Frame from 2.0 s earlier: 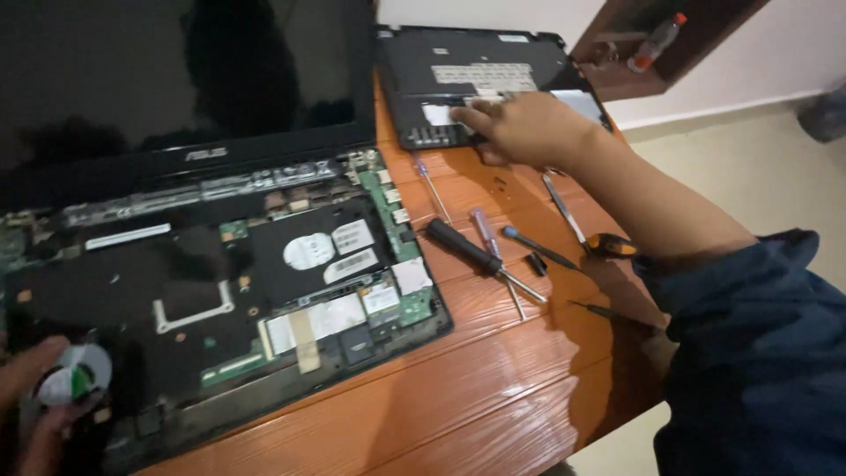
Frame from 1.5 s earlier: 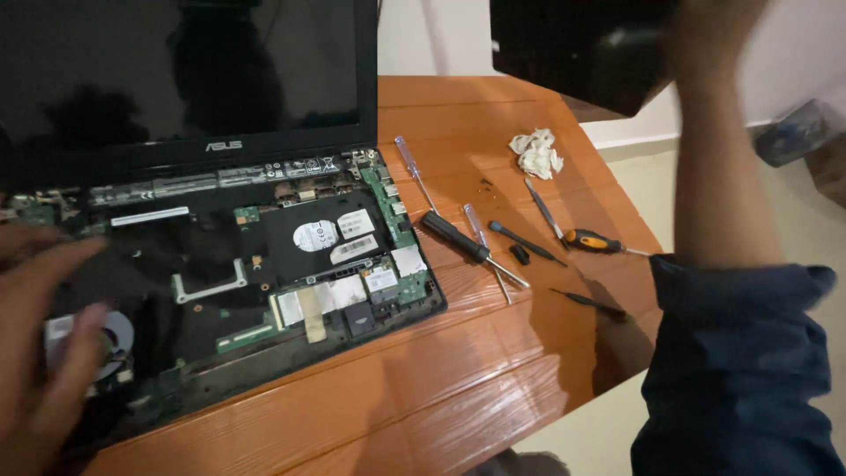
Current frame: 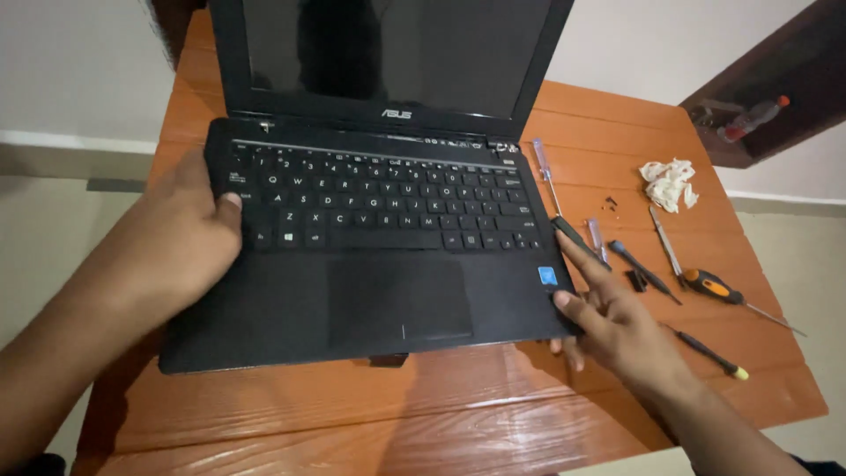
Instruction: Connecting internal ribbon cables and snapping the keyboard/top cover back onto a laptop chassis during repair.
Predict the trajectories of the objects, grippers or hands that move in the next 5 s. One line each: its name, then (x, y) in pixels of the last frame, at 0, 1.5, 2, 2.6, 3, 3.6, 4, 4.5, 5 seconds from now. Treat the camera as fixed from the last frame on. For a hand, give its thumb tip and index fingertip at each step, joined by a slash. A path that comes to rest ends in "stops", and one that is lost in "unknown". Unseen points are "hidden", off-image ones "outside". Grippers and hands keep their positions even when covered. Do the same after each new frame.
black keyboard top cover: (377, 241) (378, 244) (374, 240) (385, 252) (390, 259) (388, 260) (380, 256) (377, 261) (386, 245)
left hand: (230, 189)/(232, 166) (223, 418)/(362, 298) (307, 365)/(365, 294) (333, 341)/(374, 285) (326, 333)/(369, 279) (323, 321)/(366, 275) (327, 330)/(367, 279) (323, 341)/(364, 290) (330, 363)/(347, 322)
right hand: (557, 296)/(558, 233) (558, 344)/(546, 253) (443, 378)/(450, 336) (415, 326)/(433, 328) (416, 310)/(422, 304) (410, 317)/(418, 317) (412, 316)/(419, 330) (412, 315)/(416, 321) (419, 314)/(420, 322)

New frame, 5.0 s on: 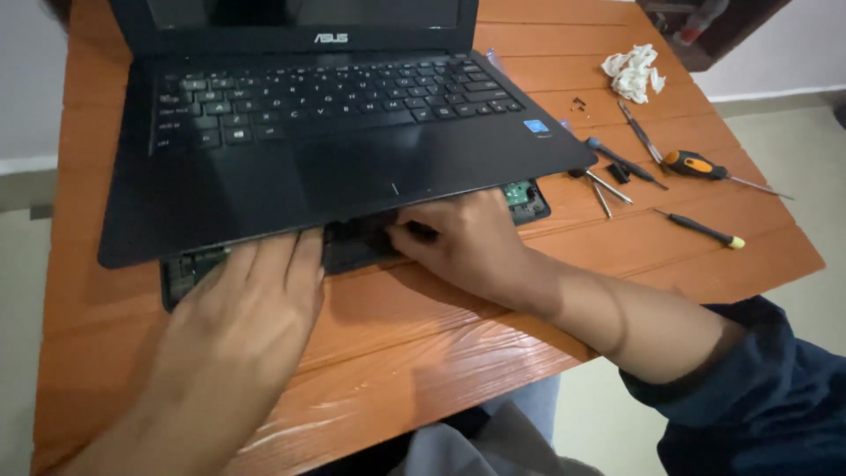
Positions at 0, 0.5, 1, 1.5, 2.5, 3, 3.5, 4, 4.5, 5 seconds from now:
black keyboard top cover: (337, 135) (337, 142) (331, 142) (334, 144) (338, 154) (315, 145) (322, 152) (324, 161) (334, 168) (340, 198)
left hand: (306, 280)/(313, 228) (336, 235)/(336, 208) (341, 249)/(334, 218) (339, 238)/(335, 226) (342, 266)/(326, 285) (329, 264)/(328, 282) (94, 174)/(135, 162) (154, 141)/(130, 100) (155, 137)/(152, 130) (165, 135)/(169, 94)
right hand: (398, 221)/(401, 229) (386, 227)/(389, 234) (380, 220)/(386, 232) (393, 218)/(391, 218) (430, 253)/(382, 231) (475, 180)/(436, 168) (476, 207)/(437, 196) (486, 212)/(442, 206) (489, 227)/(449, 212) (505, 88)/(483, 68)

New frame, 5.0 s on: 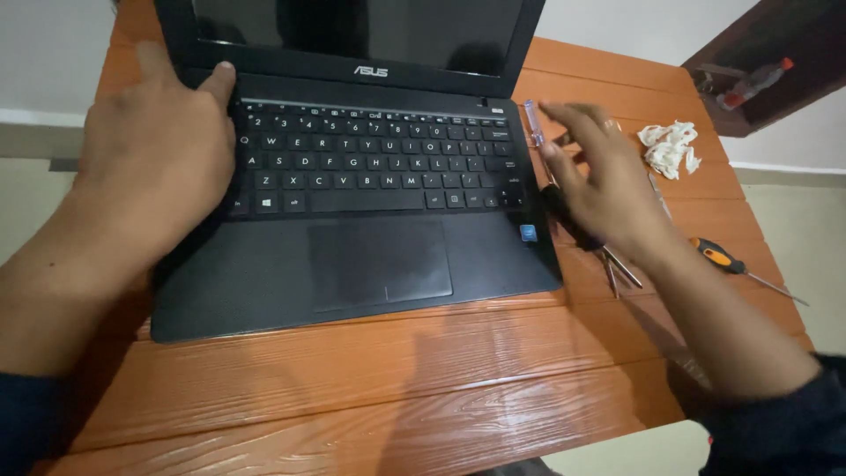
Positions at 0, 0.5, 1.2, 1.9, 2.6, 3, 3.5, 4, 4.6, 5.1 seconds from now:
black keyboard top cover: (368, 198) (364, 193) (361, 177) (361, 188) (351, 188) (352, 189) (353, 186) (358, 184) (363, 183) (363, 190)
left hand: (218, 116)/(225, 66) (176, 94)/(173, 80) (162, 111)/(177, 83) (186, 61)/(162, 73) (212, 94)/(227, 65) (237, 143)/(222, 73) (302, 327)/(331, 238) (253, 284)/(349, 266) (243, 117)/(274, 80) (242, 117)/(274, 72)
right hand: (550, 148)/(537, 116) (508, 139)/(506, 101) (492, 133)/(503, 94) (489, 147)/(500, 100) (504, 290)/(471, 240) (483, 291)/(460, 239) (469, 298)/(452, 242) (464, 301)/(439, 264) (529, 133)/(490, 92) (537, 152)/(485, 95)

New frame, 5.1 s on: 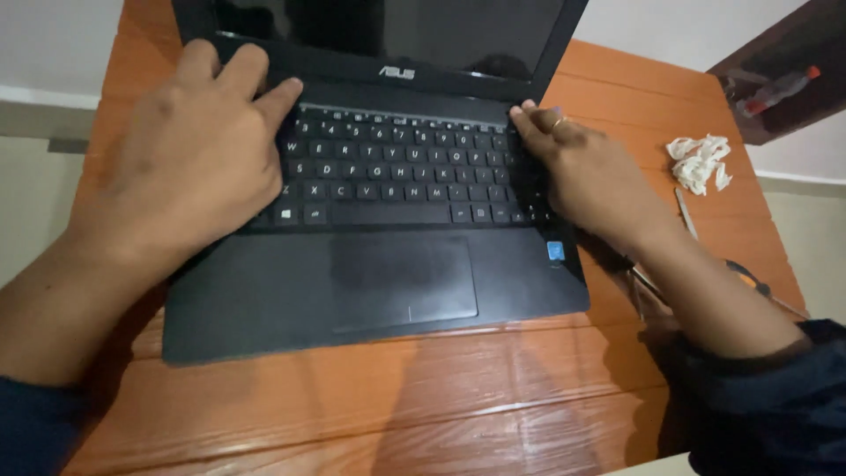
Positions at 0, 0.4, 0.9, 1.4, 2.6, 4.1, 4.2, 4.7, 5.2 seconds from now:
black keyboard top cover: (383, 212) (383, 197) (389, 200) (392, 195) (384, 215) (386, 216) (382, 213) (379, 206) (370, 218)
open black ASUS laptop: (397, 79) (397, 79) (397, 79) (397, 79) (397, 79) (397, 79) (397, 79) (397, 79) (376, 96)
left hand: (258, 134)/(295, 85) (194, 59)/(186, 50) (211, 64)/(182, 85) (249, 53)/(213, 27) (425, 349)/(473, 282) (186, 242)/(199, 168) (161, 218)/(150, 186) (253, 151)/(195, 83) (251, 343)/(256, 313)
right hand: (569, 175)/(516, 112) (499, 134)/(443, 85) (490, 151)/(422, 96) (575, 155)/(527, 117) (567, 319)/(559, 239) (517, 334)/(517, 296) (542, 301)/(535, 258) (523, 195)/(528, 141) (364, 337)/(334, 310)

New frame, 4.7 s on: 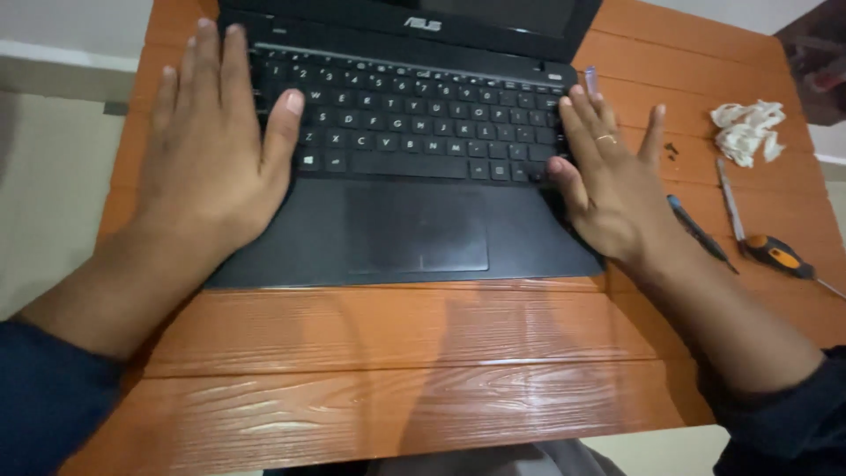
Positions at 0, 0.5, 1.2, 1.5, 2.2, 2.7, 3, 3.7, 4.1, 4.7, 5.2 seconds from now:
black keyboard top cover: (407, 161) (398, 165) (370, 175) (429, 159) (415, 149) (406, 142) (393, 162) (402, 169) (416, 159) (397, 147) (396, 156)
open black ASUS laptop: (422, 30) (410, 39) (382, 41) (440, 20) (413, 15) (411, 12) (408, 37) (421, 46) (428, 31) (415, 16) (415, 16)
left hand: (289, 97)/(236, 30) (282, 280)/(288, 252) (210, 235)/(221, 235) (210, 256)/(249, 238) (266, 218)/(279, 214) (285, 240)/(283, 234) (297, 272)/(357, 236) (361, 260)/(404, 237) (395, 225)/(434, 214) (406, 250)/(388, 211) (259, 61)/(228, 2)
right hand: (554, 156)/(564, 101) (387, 281)/(360, 253) (330, 271)/(338, 263) (327, 259)/(349, 292) (324, 218)/(302, 178) (381, 251)/(372, 169) (425, 277)/(398, 219) (462, 275)/(463, 230) (478, 247)/(474, 221) (580, 129)/(578, 78) (559, 135)/(559, 86)

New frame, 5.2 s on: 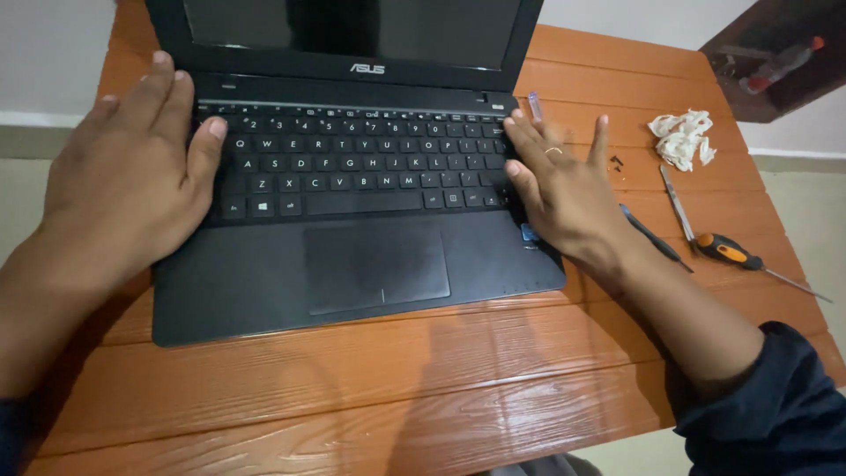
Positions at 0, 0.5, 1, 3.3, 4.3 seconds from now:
black keyboard top cover: (360, 201) (355, 196) (360, 190) (363, 200) (393, 193)
left hand: (215, 127)/(183, 74) (172, 54)/(151, 71) (323, 108)/(328, 75) (364, 63)/(385, 25) (465, 131)/(483, 93)
right hand: (512, 166)/(508, 121) (524, 119)/(493, 89) (497, 123)/(435, 81) (570, 125)/(517, 85) (568, 231)/(511, 206)

